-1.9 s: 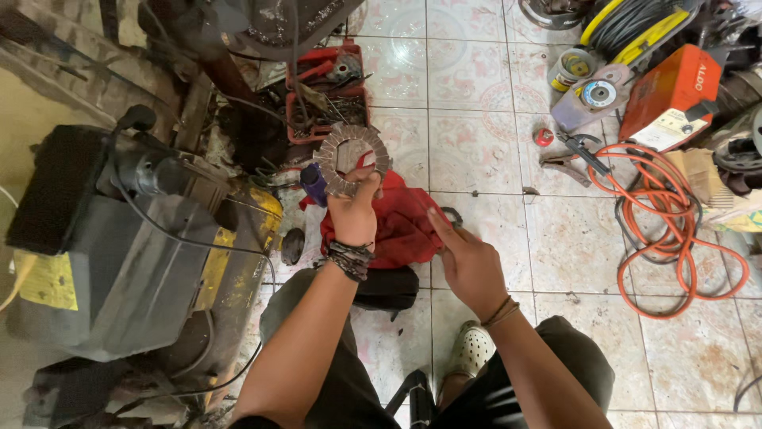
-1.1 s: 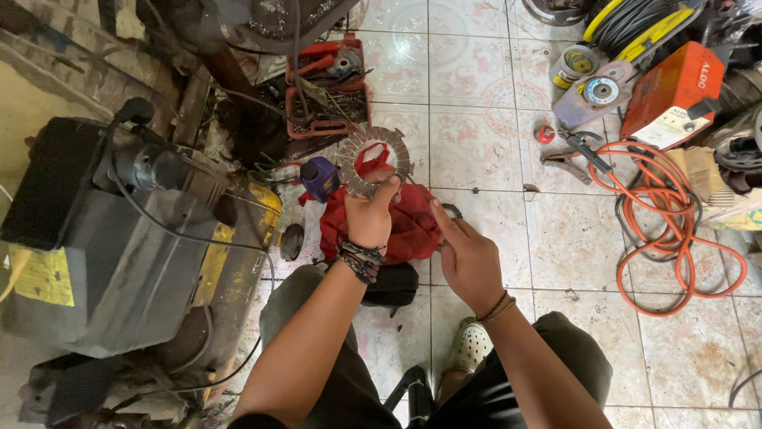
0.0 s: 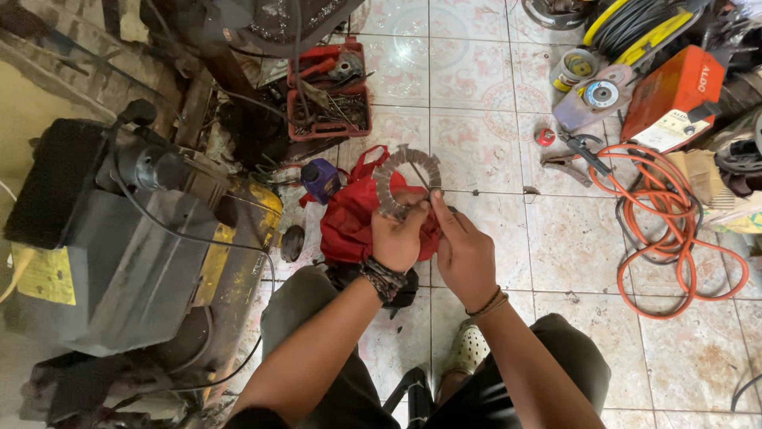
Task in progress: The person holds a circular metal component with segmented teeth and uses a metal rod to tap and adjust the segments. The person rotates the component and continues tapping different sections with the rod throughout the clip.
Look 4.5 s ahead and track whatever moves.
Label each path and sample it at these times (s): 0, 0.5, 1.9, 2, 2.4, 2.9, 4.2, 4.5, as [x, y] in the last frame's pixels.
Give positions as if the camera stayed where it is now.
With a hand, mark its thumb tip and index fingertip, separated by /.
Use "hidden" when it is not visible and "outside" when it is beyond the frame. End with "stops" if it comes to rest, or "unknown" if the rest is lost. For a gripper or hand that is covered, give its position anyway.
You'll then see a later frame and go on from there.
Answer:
toothed metal clutch plate ring: [406, 182] [357, 158] [399, 174] [383, 166] [400, 179] [393, 172] [369, 157] [378, 158]
thin metal hacksaw blade: [430, 189] [424, 208] [430, 188] [430, 199] stops
left hand: [426, 200]/[421, 201] [382, 173]/[373, 176] [421, 193]/[414, 192] [404, 183]/[401, 186] [423, 199]/[421, 199] [412, 188]/[407, 194] [387, 182]/[384, 188] [388, 192]/[385, 193]
right hand: [449, 229]/[432, 193] [446, 248]/[425, 209] [454, 233]/[438, 197] [452, 238]/[435, 203] stops

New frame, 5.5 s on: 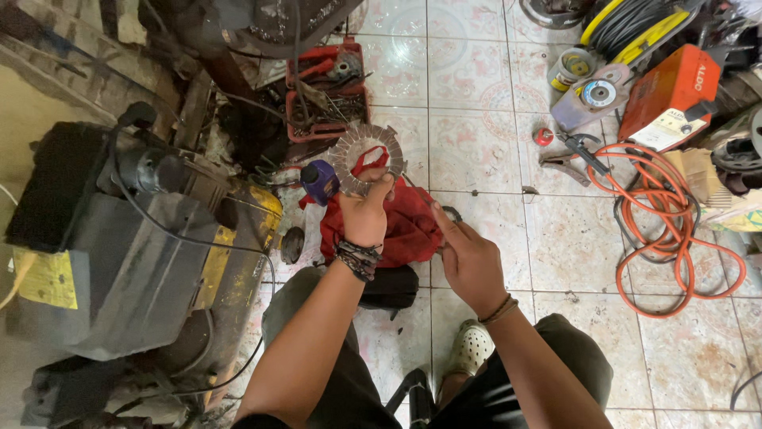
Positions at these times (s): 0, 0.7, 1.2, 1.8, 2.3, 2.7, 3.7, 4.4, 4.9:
toothed metal clutch plate ring: [368, 158] [378, 167] [373, 172] [388, 173] [387, 169] [392, 169] [376, 161] [410, 185] [356, 159]
left hand: [390, 182]/[384, 182] [396, 187]/[396, 187] [381, 207]/[382, 205] [405, 194]/[405, 192] [408, 186]/[406, 189] [415, 190]/[413, 191] [398, 181]/[394, 183] [430, 203]/[428, 204] [379, 175]/[376, 173]

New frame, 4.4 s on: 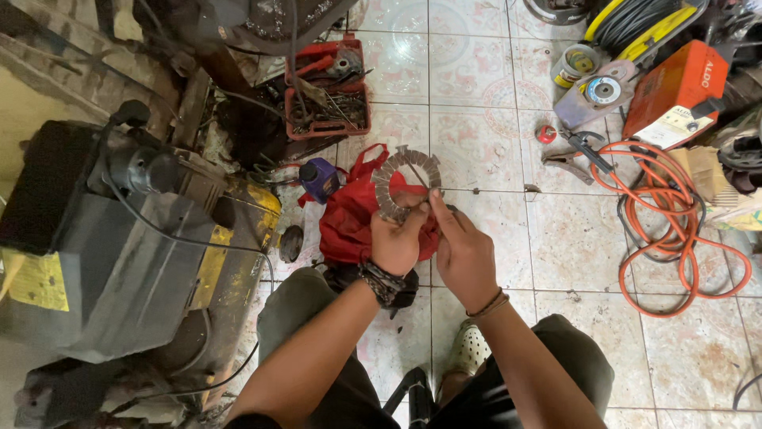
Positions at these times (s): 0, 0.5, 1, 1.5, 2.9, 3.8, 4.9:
toothed metal clutch plate ring: [406, 184] [350, 157] [370, 158] [394, 173] [367, 172] [386, 168] [373, 168]
thin metal hacksaw blade: [429, 188] [422, 203] [427, 197] [426, 188] [431, 223] [427, 189] [427, 204]
left hand: [427, 201]/[424, 203] [374, 173]/[371, 171] [391, 182]/[389, 184] [417, 191]/[412, 192] [378, 205]/[377, 205] [406, 185]/[401, 188] [393, 192]/[388, 193]
right hand: [450, 231]/[432, 193] [450, 246]/[426, 208] [450, 239]/[433, 203] [449, 235]/[431, 198] [452, 262]/[436, 230] [447, 238]/[431, 197] [447, 245]/[433, 209]

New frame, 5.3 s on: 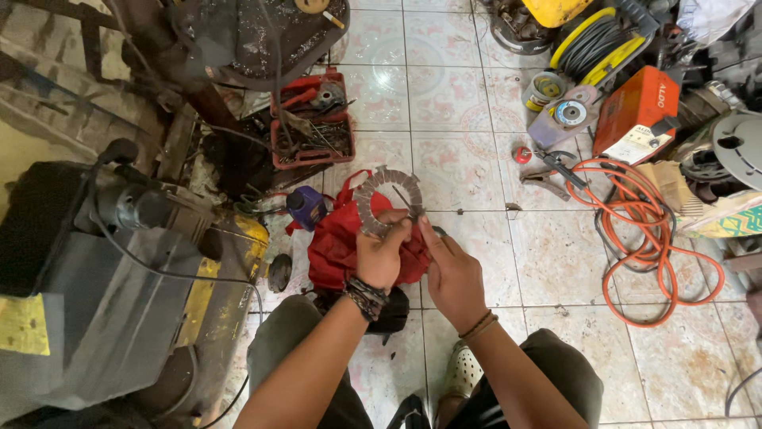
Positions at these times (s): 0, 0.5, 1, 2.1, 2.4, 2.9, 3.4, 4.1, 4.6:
toothed metal clutch plate ring: [389, 203] [384, 205] [348, 194] [377, 202] [372, 201] [344, 190] [359, 190] [384, 204] [372, 200]
thin metal hacksaw blade: [416, 213] [412, 218] [419, 230] [411, 218] stops
left hand: [408, 220]/[404, 220] [403, 224]/[403, 226] [372, 209]/[367, 214] [395, 217]/[393, 221] [393, 217]/[391, 220] [366, 205]/[361, 209] [381, 208]/[375, 213] [404, 220]/[397, 221] [393, 217]/[390, 224]
right hand: [441, 258]/[422, 220] [436, 263]/[419, 226] [444, 274]/[426, 239] [435, 264]/[417, 224] [436, 265]/[416, 227] [442, 270]/[424, 232] [437, 266]/[419, 232] stops

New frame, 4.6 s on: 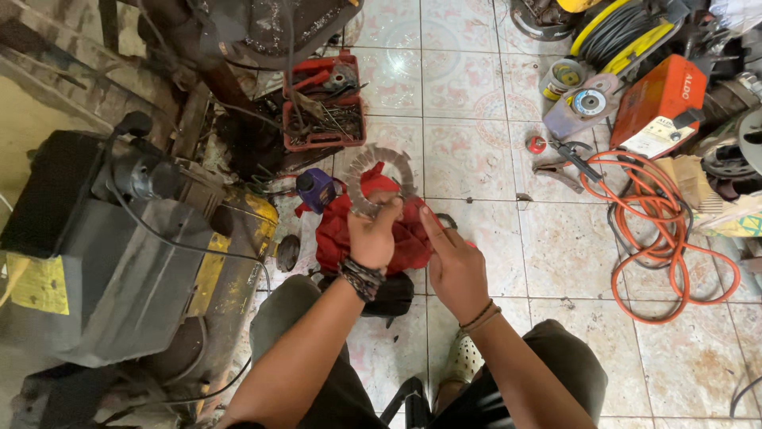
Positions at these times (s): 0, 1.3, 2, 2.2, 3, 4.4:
toothed metal clutch plate ring: [380, 180] [417, 203] [418, 175] [400, 166] [390, 164] [421, 198]
thin metal hacksaw blade: [418, 204] [455, 216] [455, 212] [432, 208] [426, 212] [466, 213]
left hand: [400, 198]/[397, 205] [422, 228]/[424, 221] [411, 199]/[415, 216] [391, 192]/[395, 209] [380, 192]/[383, 203] [433, 222]/[433, 220]
right hand: [440, 247]/[422, 210] [452, 235]/[469, 200] [463, 231]/[459, 198] [457, 246]/[440, 214] [454, 251]/[430, 219] [460, 216]/[471, 180]

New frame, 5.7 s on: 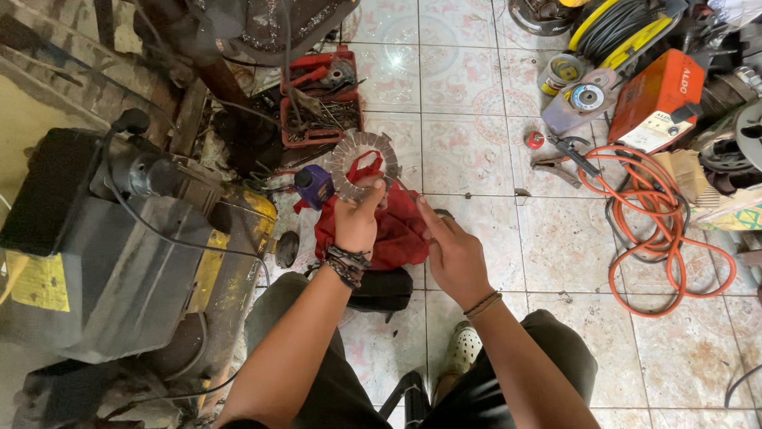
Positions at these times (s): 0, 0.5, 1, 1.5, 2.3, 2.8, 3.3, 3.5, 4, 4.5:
toothed metal clutch plate ring: [363, 166] [386, 180] [392, 185] [386, 181] [357, 166] [368, 173] [367, 175] [396, 183] [355, 164] [382, 176]
thin metal hacksaw blade: [414, 197] [413, 191] [415, 192] [412, 193] [414, 201] [413, 200] [415, 200] [416, 192] [442, 216] [459, 247]
left hand: [379, 184]/[384, 189] [402, 197]/[402, 199] [408, 200]/[408, 201] [400, 196]/[399, 199] [375, 185]/[373, 189] [385, 190]/[382, 194] [383, 191]/[385, 194] [412, 197]/[410, 203] [365, 198]/[367, 199] [397, 200]/[399, 196]
right hand: [439, 236]/[420, 201] [437, 233]/[419, 196] [438, 231]/[419, 196] [438, 234]/[417, 197] [441, 241]/[420, 208] [437, 239]/[417, 206] [439, 241]/[418, 206] [440, 235]/[420, 200] [454, 243]/[443, 209] [466, 252]/[474, 206]

